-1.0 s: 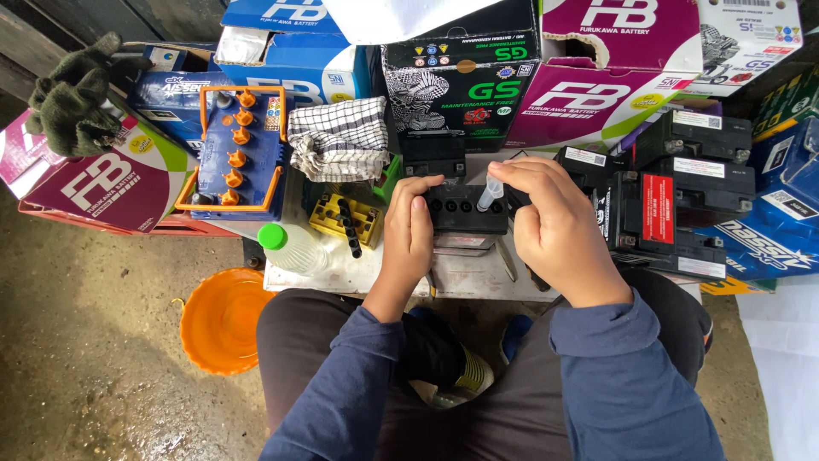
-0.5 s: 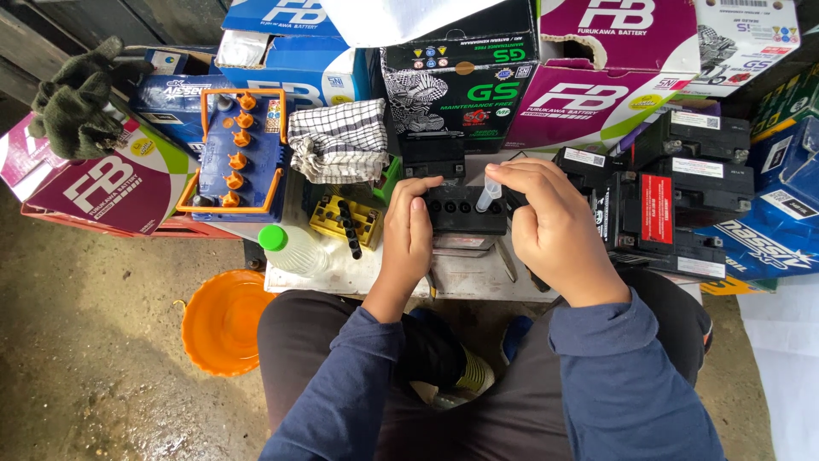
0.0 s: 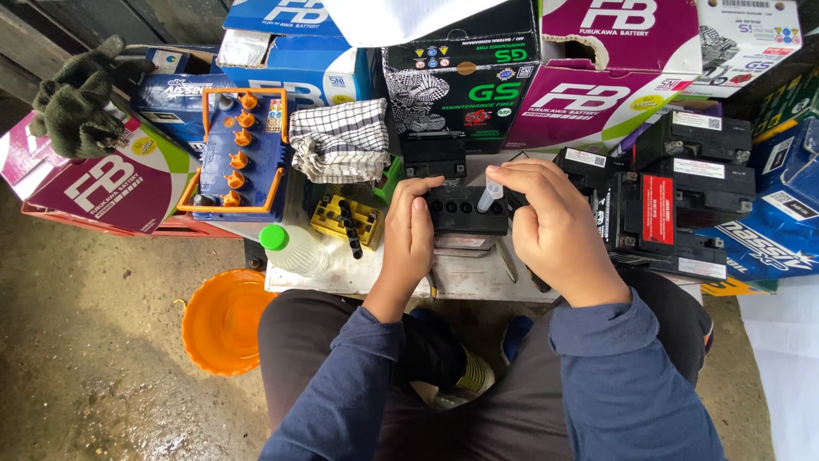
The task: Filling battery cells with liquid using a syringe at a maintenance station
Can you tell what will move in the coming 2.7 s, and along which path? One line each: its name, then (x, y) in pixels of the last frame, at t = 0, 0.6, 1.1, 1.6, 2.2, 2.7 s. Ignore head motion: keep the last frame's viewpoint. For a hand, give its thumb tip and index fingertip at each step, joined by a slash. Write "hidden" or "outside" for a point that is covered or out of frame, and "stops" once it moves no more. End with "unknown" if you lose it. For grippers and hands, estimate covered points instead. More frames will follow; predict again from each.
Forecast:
clear plastic syringe: (490, 193) (490, 194) (491, 192) (492, 192) (495, 189) (510, 180)
right hand: (538, 207)/(493, 171) (495, 202)/(491, 174) (488, 194)/(487, 171) (490, 193)/(490, 168) (492, 192)/(498, 168) (515, 177)/(530, 139)

